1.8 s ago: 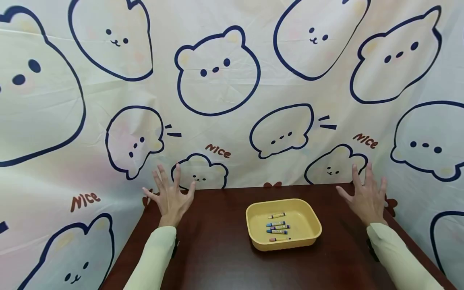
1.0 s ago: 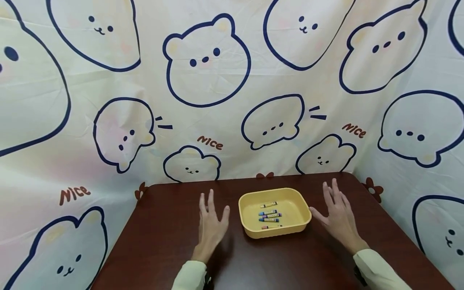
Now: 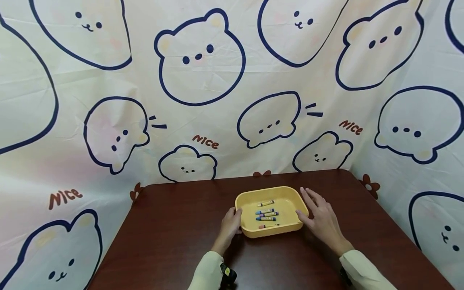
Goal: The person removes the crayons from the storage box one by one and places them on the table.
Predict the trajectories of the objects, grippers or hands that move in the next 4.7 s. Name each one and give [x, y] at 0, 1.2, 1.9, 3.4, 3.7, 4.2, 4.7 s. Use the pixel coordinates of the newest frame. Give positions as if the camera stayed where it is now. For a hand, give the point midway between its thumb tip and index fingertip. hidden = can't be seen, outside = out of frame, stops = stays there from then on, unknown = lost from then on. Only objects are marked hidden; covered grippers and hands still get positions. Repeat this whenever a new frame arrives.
pink crayon: [269, 226] hidden hidden hidden hidden [284, 208] [321, 198]
right hand: [295, 201] [254, 225] [256, 228] [260, 226] [257, 224] [274, 204] [312, 193]

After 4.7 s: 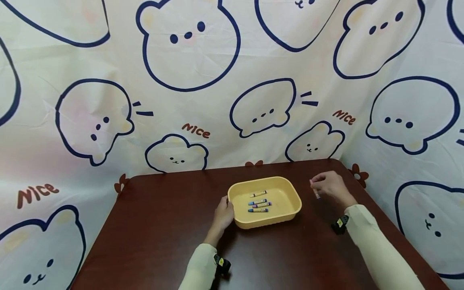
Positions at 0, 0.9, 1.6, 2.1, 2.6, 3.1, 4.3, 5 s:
pink crayon: [315, 190] hidden hidden hidden [336, 212] stops
right hand: [306, 184] [328, 202] [324, 205] [297, 184] [261, 195] [248, 209] stops

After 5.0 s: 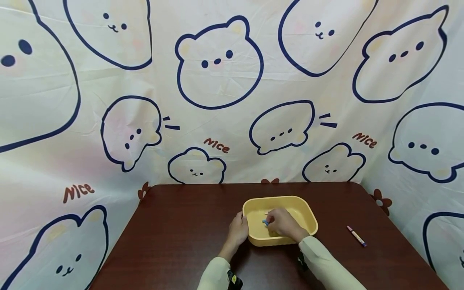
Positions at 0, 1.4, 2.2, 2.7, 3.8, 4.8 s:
dark blue crayon: [268, 222] [343, 218] hidden hidden [347, 236] [347, 236]
right hand: [264, 227] [336, 215] [340, 230] [339, 231] [287, 206] [272, 225]

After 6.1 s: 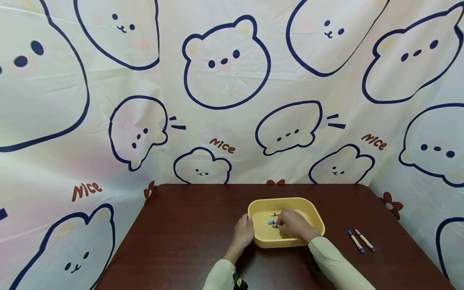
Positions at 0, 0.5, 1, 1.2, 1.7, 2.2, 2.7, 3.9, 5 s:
purple crayon: [277, 226] [280, 224] [288, 220] [297, 216] [336, 205] [346, 231] [346, 240] hidden [345, 242]
right hand: [277, 229] [275, 227] [283, 221] [290, 212] [328, 203] [339, 230] [338, 237] [292, 205] [268, 225]

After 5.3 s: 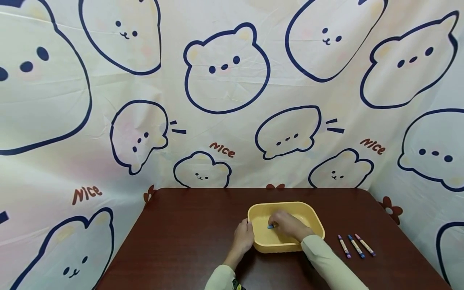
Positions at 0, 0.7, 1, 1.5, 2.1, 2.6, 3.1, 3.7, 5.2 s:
light blue crayon: [272, 226] [275, 226] [279, 221] [292, 214] [327, 209] [337, 229] [336, 241] [337, 247] hidden
right hand: [267, 228] [273, 225] [275, 222] [285, 214] [318, 206] [330, 226] [331, 235] [330, 237] [296, 202]

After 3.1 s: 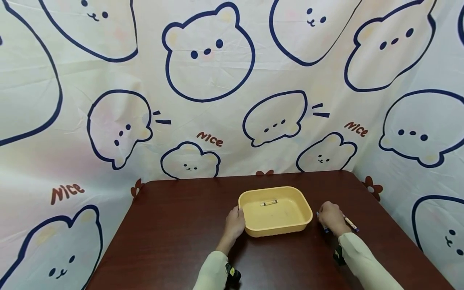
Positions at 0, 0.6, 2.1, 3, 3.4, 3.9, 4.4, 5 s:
cream crayon: [269, 203] [269, 203] [269, 203] [269, 203] [265, 206] [266, 208] [272, 201] [314, 194]
right hand: [318, 217] [317, 219] [285, 188] [263, 204] [262, 206] [263, 208] [270, 204] [307, 190]

